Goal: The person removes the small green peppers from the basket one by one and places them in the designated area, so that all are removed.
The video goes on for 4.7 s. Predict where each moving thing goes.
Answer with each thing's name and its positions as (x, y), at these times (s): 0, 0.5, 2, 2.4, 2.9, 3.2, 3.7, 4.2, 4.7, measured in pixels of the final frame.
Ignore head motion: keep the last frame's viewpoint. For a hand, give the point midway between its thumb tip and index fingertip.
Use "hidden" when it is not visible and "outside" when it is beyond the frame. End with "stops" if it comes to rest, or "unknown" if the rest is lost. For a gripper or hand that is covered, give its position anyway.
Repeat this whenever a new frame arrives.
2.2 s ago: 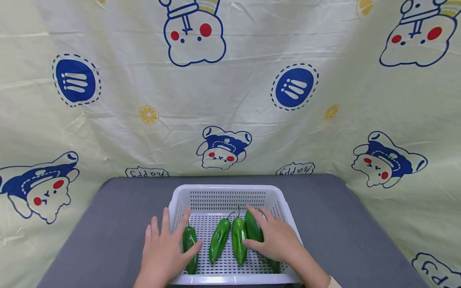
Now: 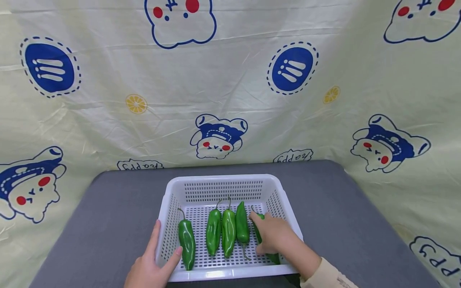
small green pepper: (265, 239) (267, 234) (326, 211) (325, 216) (324, 218) (312, 212) stops
left hand: (178, 231) (178, 230) (180, 241) stops
right hand: (261, 233) (261, 223) (318, 203) (318, 209) (317, 212) (320, 204) (298, 182) (260, 192) (246, 206)

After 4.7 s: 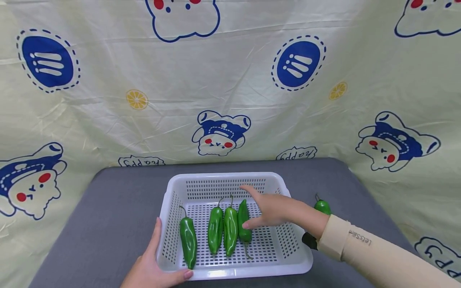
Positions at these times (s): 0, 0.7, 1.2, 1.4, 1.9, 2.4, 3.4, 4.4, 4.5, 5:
small green pepper: (244, 221) (244, 225) (243, 227) (243, 227) (240, 216) (239, 203) (293, 183) (319, 198) (316, 200) (308, 209)
right hand: (249, 204) (240, 209) (239, 219) (239, 221) (237, 211) (234, 198) (287, 176) (315, 189) (312, 191) (301, 202)

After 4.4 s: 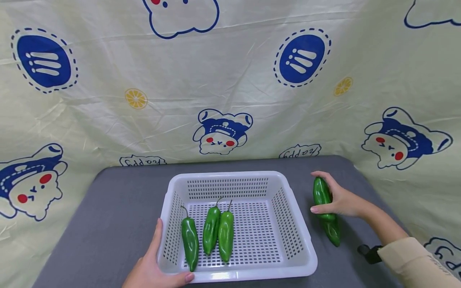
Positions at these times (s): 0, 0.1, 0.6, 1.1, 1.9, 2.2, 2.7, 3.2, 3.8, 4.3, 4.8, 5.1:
small green pepper: (323, 199) (321, 201) (312, 210) stops
small light green pepper: (226, 236) (226, 236) (226, 236) (226, 236) (226, 236) (226, 236) (226, 236) (226, 236) (226, 236) (226, 236) (231, 236) (237, 228)
right hand: (319, 188) (316, 191) (305, 201) (301, 205) (308, 177) (289, 167) (245, 181) (231, 198) (227, 210) (225, 214) (230, 217) (233, 214)

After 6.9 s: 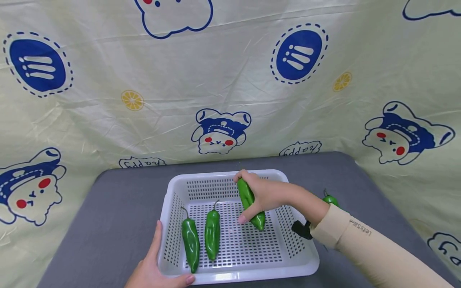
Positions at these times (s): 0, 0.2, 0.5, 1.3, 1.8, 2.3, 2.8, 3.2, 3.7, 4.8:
small light green pepper: (251, 203) (261, 199) (286, 194) (325, 197) (317, 206) (310, 212) (303, 212) (304, 213) (304, 208) (304, 208)
right hand: (245, 198) (255, 192) (279, 187) (317, 186) (311, 198) (305, 204) (298, 204) (298, 202) (301, 183) (260, 170)

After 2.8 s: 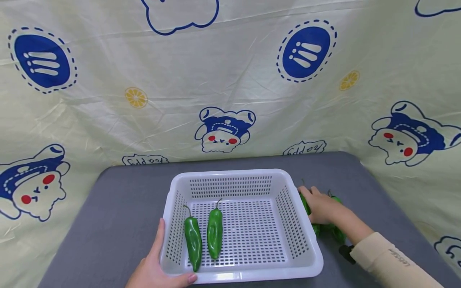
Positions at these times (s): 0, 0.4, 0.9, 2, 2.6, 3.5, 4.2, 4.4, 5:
right hand: (302, 205) (302, 202) (305, 183) (264, 169) (228, 187) (213, 217) (214, 225) stops

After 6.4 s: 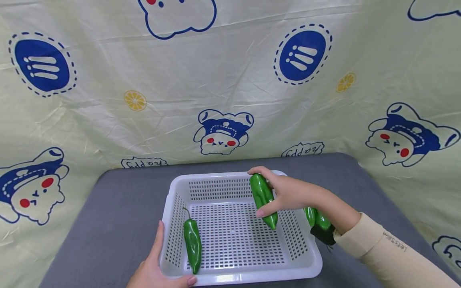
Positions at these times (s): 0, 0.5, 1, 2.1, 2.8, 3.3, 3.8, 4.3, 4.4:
small green pepper: (264, 201) (303, 199) (320, 203) (313, 214) (307, 208) stops
right hand: (260, 191) (300, 188) (318, 190) (309, 203) (310, 176) (282, 165) (250, 175) (221, 189) (215, 192)

